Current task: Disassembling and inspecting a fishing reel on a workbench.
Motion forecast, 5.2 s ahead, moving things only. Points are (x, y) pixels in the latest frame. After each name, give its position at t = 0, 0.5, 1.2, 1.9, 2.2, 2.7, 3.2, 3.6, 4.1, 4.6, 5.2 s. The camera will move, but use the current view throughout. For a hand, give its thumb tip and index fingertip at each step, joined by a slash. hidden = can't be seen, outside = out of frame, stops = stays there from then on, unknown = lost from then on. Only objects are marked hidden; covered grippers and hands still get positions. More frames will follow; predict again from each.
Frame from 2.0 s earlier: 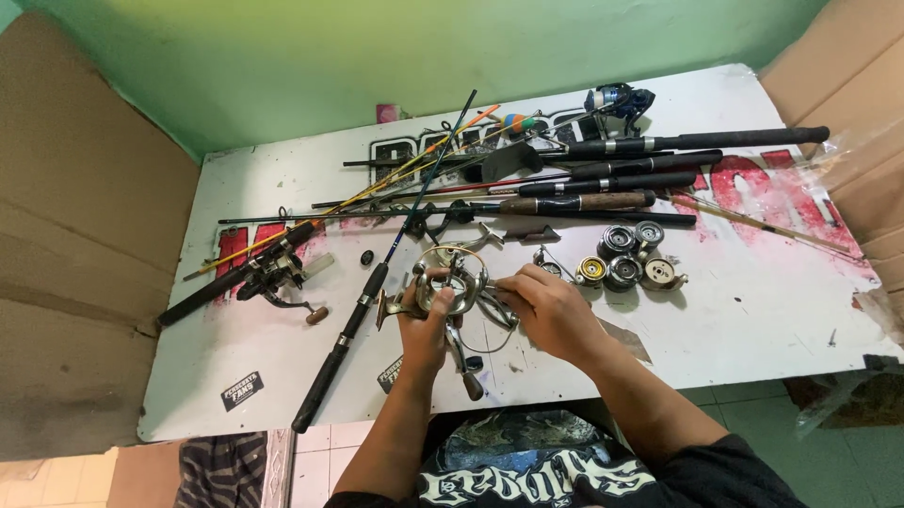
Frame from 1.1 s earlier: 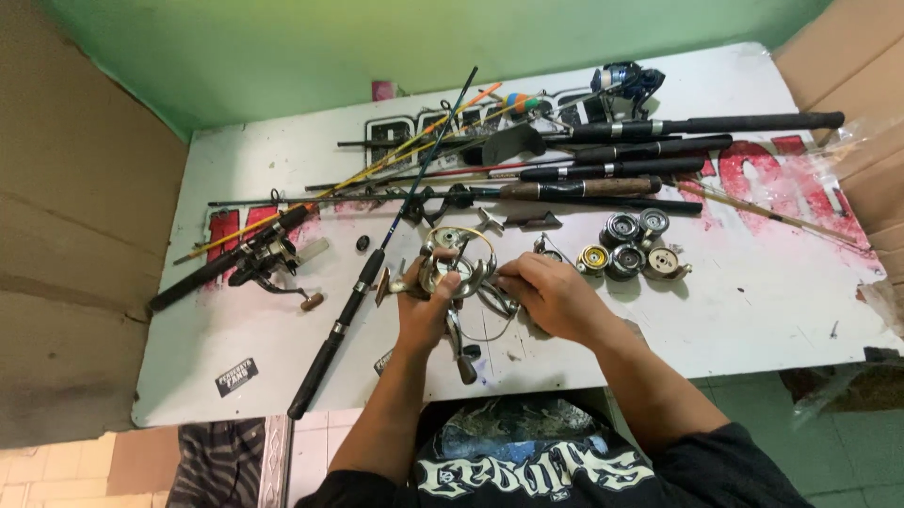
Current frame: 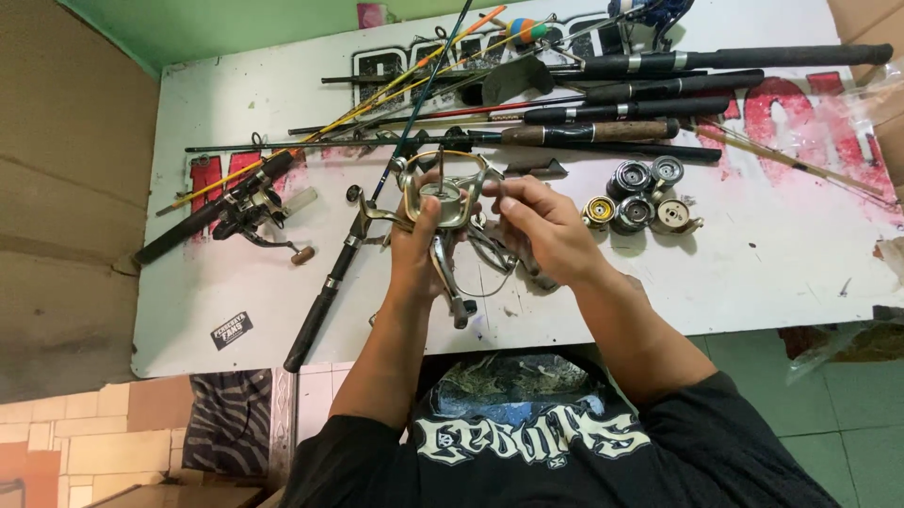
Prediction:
silver spinning reel with gold bail: (439, 203) (427, 204) (424, 205) (429, 210) (438, 220) (439, 223) stops
slim metal screwdriver: (497, 192) (481, 206) (481, 209) (491, 225) stops
left hand: (428, 195)/(436, 173) (401, 184)/(429, 167) (410, 194)/(418, 169) (436, 217)/(434, 194) (444, 219)/(442, 196) (448, 222)/(441, 200) (445, 218)/(437, 203) (444, 216)/(438, 202) (446, 218)/(438, 203) (446, 221)/(441, 207) (434, 227)/(430, 204)
right hand: (506, 204)/(489, 194) (500, 219)/(481, 205) (499, 221)/(480, 213) (498, 237)/(485, 224) (498, 234)/(487, 233) (502, 237)/(494, 231) (495, 236)/(502, 229) (497, 231)/(495, 227) (495, 234)/(492, 230) (495, 223)/(504, 236) (494, 224)/(497, 222)

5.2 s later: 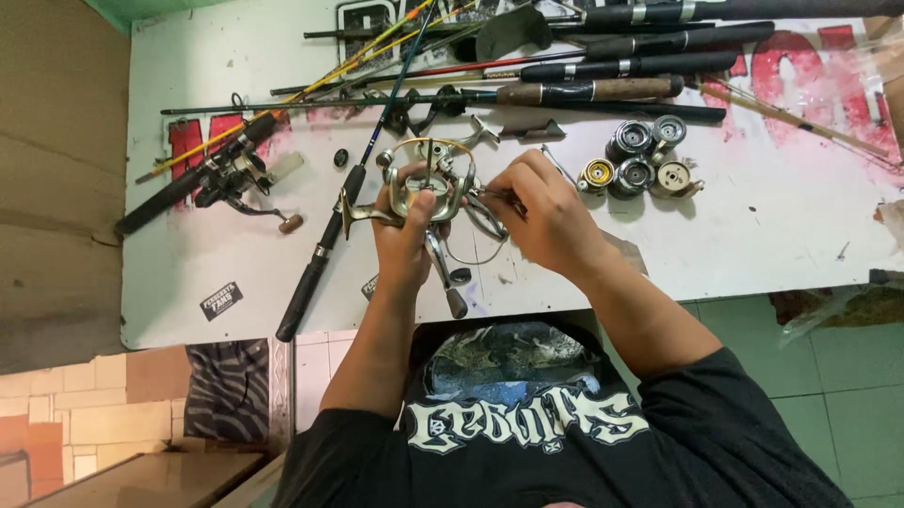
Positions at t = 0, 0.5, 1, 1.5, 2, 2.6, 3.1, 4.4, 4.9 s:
silver spinning reel with gold bail: (427, 192) (427, 190) (426, 190) (400, 177) (404, 178) (407, 181) (408, 187) stops
slim metal screwdriver: (487, 193) (486, 193) (485, 195) (477, 189) (469, 183) (477, 194) stops
left hand: (424, 192)/(419, 167) (432, 189)/(425, 164) (427, 191)/(423, 164) (369, 158)/(399, 141) (385, 166)/(404, 145) (411, 179)/(407, 148) (416, 186)/(408, 158) stops
right hand: (488, 188)/(491, 186) (488, 190)/(492, 186) (484, 193)/(490, 191) (511, 188)/(488, 169) (494, 194)/(480, 190) (499, 194)/(487, 213) (491, 194)/(484, 204) (482, 199)/(484, 194) (483, 197)/(484, 197)

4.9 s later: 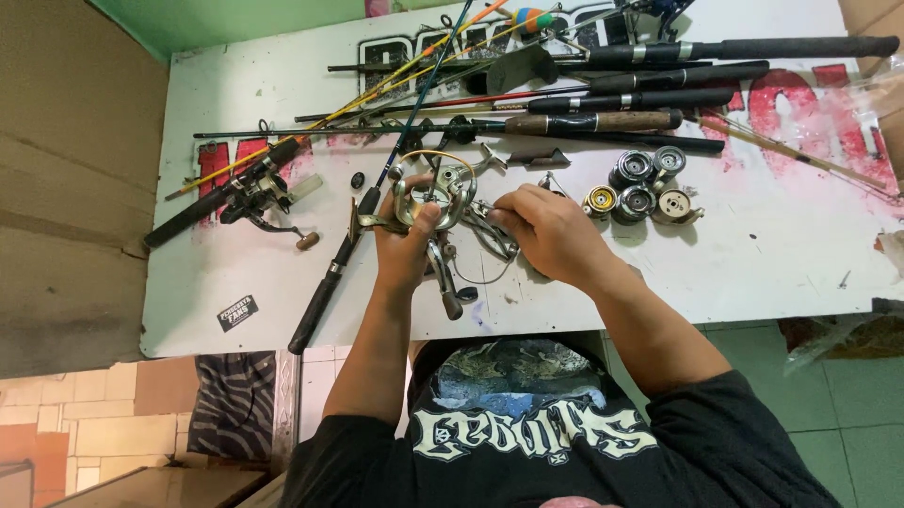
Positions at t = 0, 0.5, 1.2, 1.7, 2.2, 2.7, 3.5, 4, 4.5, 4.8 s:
silver spinning reel with gold bail: (428, 203) (430, 205) (422, 202) (422, 202) (405, 204) (410, 207) stops
slim metal screwdriver: (487, 210) (492, 210) (488, 210) (485, 216) (488, 223) (492, 218) (497, 219) (494, 218) (493, 220) (503, 221)
left hand: (435, 203)/(429, 178) (435, 204)/(431, 180) (426, 199)/(424, 176) (427, 205)/(423, 181) (407, 209)/(403, 182) (409, 209)/(409, 185) stops
right hand: (496, 211)/(496, 211) (495, 213)/(499, 210) (496, 222)/(489, 211) (504, 232)/(488, 227) (513, 235)/(491, 220) (505, 231)/(511, 221) (502, 226)/(509, 219) (507, 224)/(505, 221) (509, 216)/(508, 243) (498, 227)/(508, 215)

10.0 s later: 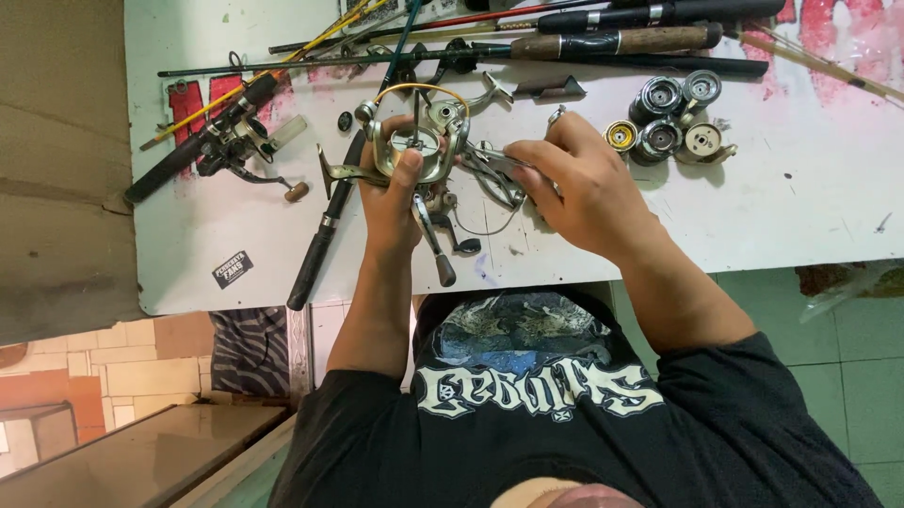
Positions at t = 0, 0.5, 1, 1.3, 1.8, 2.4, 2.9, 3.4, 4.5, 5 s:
left hand: (411, 150)/(408, 120) (414, 152)/(409, 124) (416, 162)/(412, 138) (411, 156)/(410, 131) (415, 162)/(413, 138) (404, 160)/(400, 134) (395, 160)/(393, 134) (394, 155)/(393, 127) (395, 151)/(395, 125) (401, 155)/(401, 130)
right hand: (519, 165)/(509, 152) (527, 159)/(506, 154) (518, 181)/(510, 170) (515, 181)/(516, 166) (517, 179)/(512, 169) (519, 178)/(524, 162) (511, 169)/(517, 164) (508, 173)/(507, 157) (504, 172)/(515, 164) (506, 170)/(521, 173)

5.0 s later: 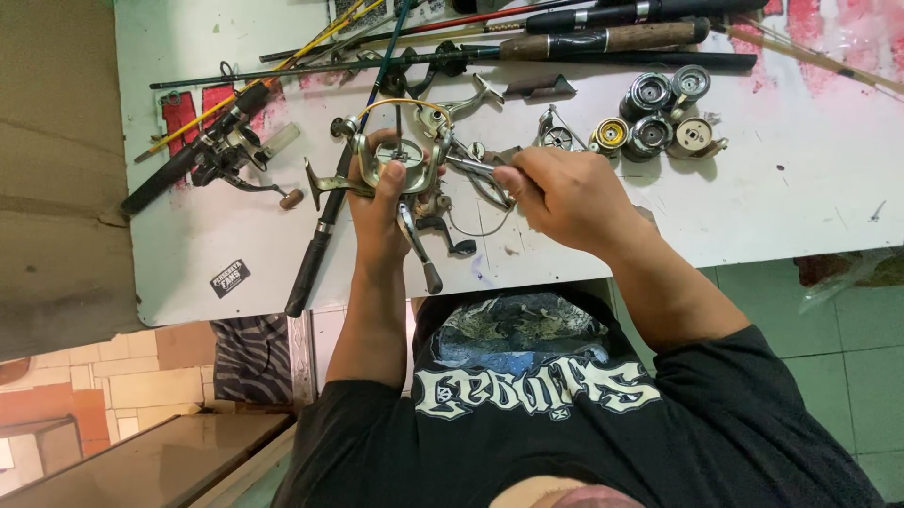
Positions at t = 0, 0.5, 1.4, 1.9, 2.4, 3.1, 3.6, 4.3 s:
silver spinning reel with gold bail: (397, 162) (397, 162) (393, 164) (390, 166) (392, 167) (402, 169) (409, 168) (473, 174)
slim metal screwdriver: (483, 168) (485, 166) (490, 169) (487, 166) (489, 170) (490, 176) (488, 179) (535, 109)
left hand: (392, 162)/(392, 136) (394, 161)/(394, 133) (388, 161)/(392, 134) (384, 163)/(385, 137) (386, 164)/(387, 136) (405, 169)/(394, 136) (413, 176)/(407, 140) (476, 186)/(468, 143)
right hand: (498, 175)/(513, 176) (508, 165)/(520, 171) (510, 176)/(520, 167) (507, 172)/(518, 169) (498, 185)/(509, 162) (501, 191)/(505, 182) (500, 195)/(492, 200) (505, 154)/(501, 105)

